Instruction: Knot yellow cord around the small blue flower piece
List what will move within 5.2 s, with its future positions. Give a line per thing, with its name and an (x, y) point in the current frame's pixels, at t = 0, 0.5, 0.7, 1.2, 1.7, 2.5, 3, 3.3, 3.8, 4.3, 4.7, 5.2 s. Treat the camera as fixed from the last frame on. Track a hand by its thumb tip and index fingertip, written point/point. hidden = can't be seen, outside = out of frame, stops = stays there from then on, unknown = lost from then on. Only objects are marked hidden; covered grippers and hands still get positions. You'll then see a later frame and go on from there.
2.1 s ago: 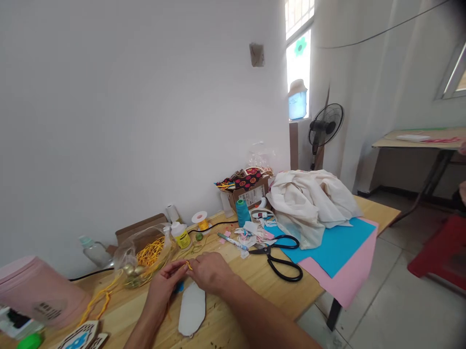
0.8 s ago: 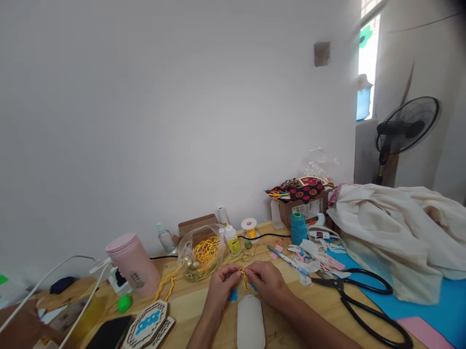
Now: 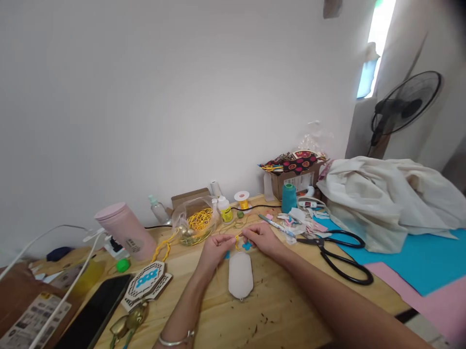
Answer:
right hand: (243, 229)/(243, 242) (242, 232)/(243, 239) (244, 230)/(246, 239) (239, 238)/(236, 241) (243, 235)/(242, 241) (244, 236)/(243, 241) (243, 235)/(242, 241) (244, 236)/(242, 241) (246, 233)/(245, 240) (245, 234)/(244, 240) stops

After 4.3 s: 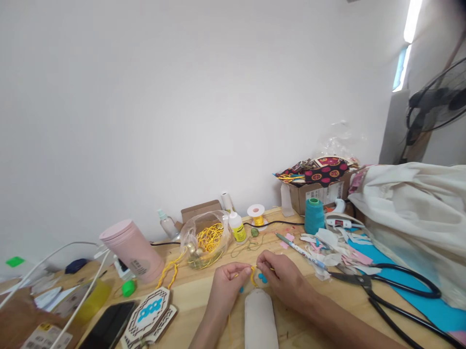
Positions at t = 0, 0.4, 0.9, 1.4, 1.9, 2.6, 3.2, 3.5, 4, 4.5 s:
yellow braided cord: (253, 272) (255, 272) (253, 273) (253, 275) (255, 274) (253, 268) (262, 271) (259, 268) (257, 270) (257, 271)
left hand: (251, 267)/(252, 270) (253, 269)/(255, 271) (253, 268)/(255, 271) (252, 267)/(254, 271) (257, 273)/(256, 274) (253, 264)/(251, 271) (264, 269)/(259, 276) (259, 268)/(260, 274) (257, 267)/(258, 276) (257, 271)/(260, 273)
right hand: (262, 263)/(260, 271) (262, 262)/(260, 269) (260, 266)/(258, 271) (259, 267)/(261, 280) (260, 266)/(258, 275) (259, 265)/(261, 276) (262, 254)/(264, 263) (263, 260)/(253, 261) (258, 274)/(249, 267) (262, 272)/(256, 271)

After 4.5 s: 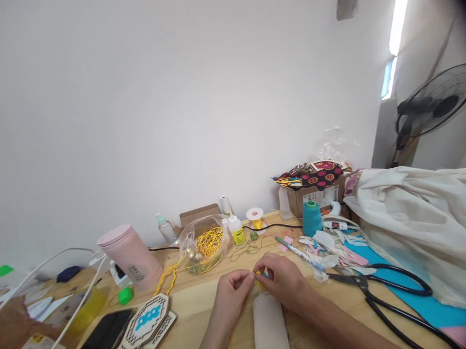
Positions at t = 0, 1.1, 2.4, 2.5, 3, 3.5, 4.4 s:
left hand: (257, 274)/(261, 276) (253, 273)/(250, 271) (260, 280)/(258, 277) stops
right hand: (262, 275)/(256, 274) (258, 274)/(251, 276) (263, 269)/(265, 275) (264, 267)/(267, 273) (271, 257)/(272, 252) (258, 276)/(256, 284) (265, 269)/(262, 278)

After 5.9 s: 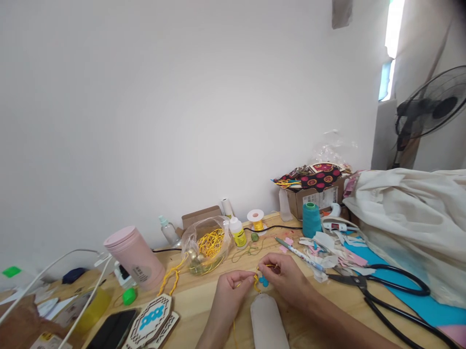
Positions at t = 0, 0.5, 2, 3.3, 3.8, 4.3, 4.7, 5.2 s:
white oval pendant: (268, 325) (268, 325) (268, 325) (268, 325) (268, 325) (273, 307) (287, 306) (287, 319)
left hand: (256, 277)/(257, 276) (256, 275)/(257, 279) (253, 281)/(255, 278) (254, 277)/(252, 278) (262, 278)/(261, 280) (257, 268)/(261, 268) (261, 276)/(263, 277) (262, 278)/(266, 275)
right hand: (262, 265)/(260, 274) (263, 263)/(260, 272) (258, 271)/(257, 278) (261, 266)/(262, 277) (261, 259)/(262, 273) (259, 260)/(259, 274) (259, 255)/(260, 271) (258, 267)/(266, 280)

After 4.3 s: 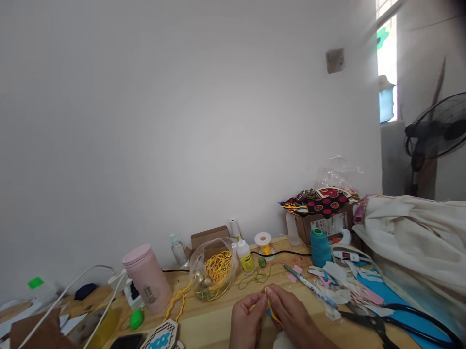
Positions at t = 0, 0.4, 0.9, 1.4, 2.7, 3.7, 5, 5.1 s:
yellow braided cord: (269, 303) (269, 304) (271, 311) (268, 312) (270, 319) (267, 306) (264, 311) (265, 309)
white oval pendant: (283, 342) (298, 341) outside stops
left hand: (267, 295)/(270, 295) (271, 304)/(273, 307) (271, 308)/(275, 304) (268, 308)/(269, 309) (271, 313)/(273, 314) (266, 308)/(271, 315) (264, 304)/(267, 313) (264, 305)/(268, 312)
right hand: (268, 287)/(268, 302) (268, 282)/(269, 299) (267, 294)/(276, 310) (265, 291)/(274, 312) (267, 291)/(276, 307) (267, 312)/(262, 310) (267, 306)/(267, 309) (268, 307)/(267, 310)

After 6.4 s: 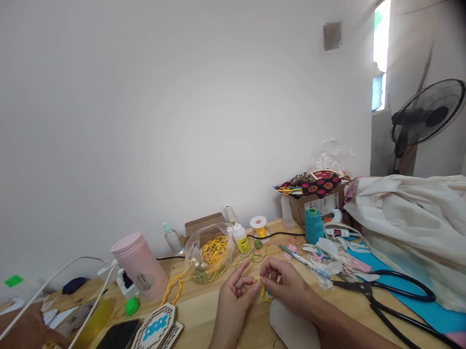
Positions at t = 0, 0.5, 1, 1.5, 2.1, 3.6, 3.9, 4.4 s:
left hand: (259, 283)/(250, 259) (259, 283)/(251, 262) (260, 285)/(255, 270) (260, 284)/(260, 281) stops
right hand: (263, 279)/(261, 278) (261, 285)/(263, 285) (260, 276)/(266, 281) (267, 269)/(269, 267) (266, 266)/(260, 261) (264, 273)/(265, 280) stops

